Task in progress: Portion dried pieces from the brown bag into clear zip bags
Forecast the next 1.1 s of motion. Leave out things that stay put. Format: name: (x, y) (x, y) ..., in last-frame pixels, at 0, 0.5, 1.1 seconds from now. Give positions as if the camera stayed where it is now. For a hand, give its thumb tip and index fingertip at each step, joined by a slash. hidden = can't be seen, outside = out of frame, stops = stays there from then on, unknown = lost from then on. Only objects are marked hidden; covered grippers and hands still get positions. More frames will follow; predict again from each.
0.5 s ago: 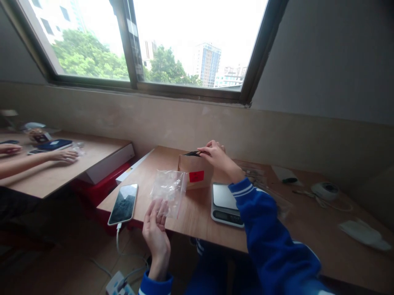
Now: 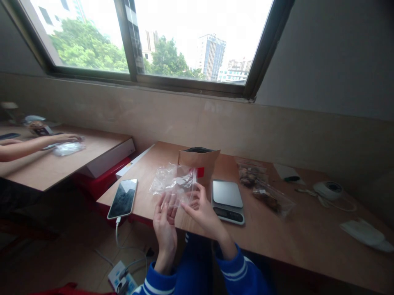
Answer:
clear zip bag with red seal: (180, 186) (180, 192) (163, 186)
left hand: (167, 202)/(163, 194) (167, 204)/(167, 195) (157, 185)/(155, 180)
right hand: (183, 203)/(193, 183) (185, 203)/(190, 197) (197, 219)/(194, 215)

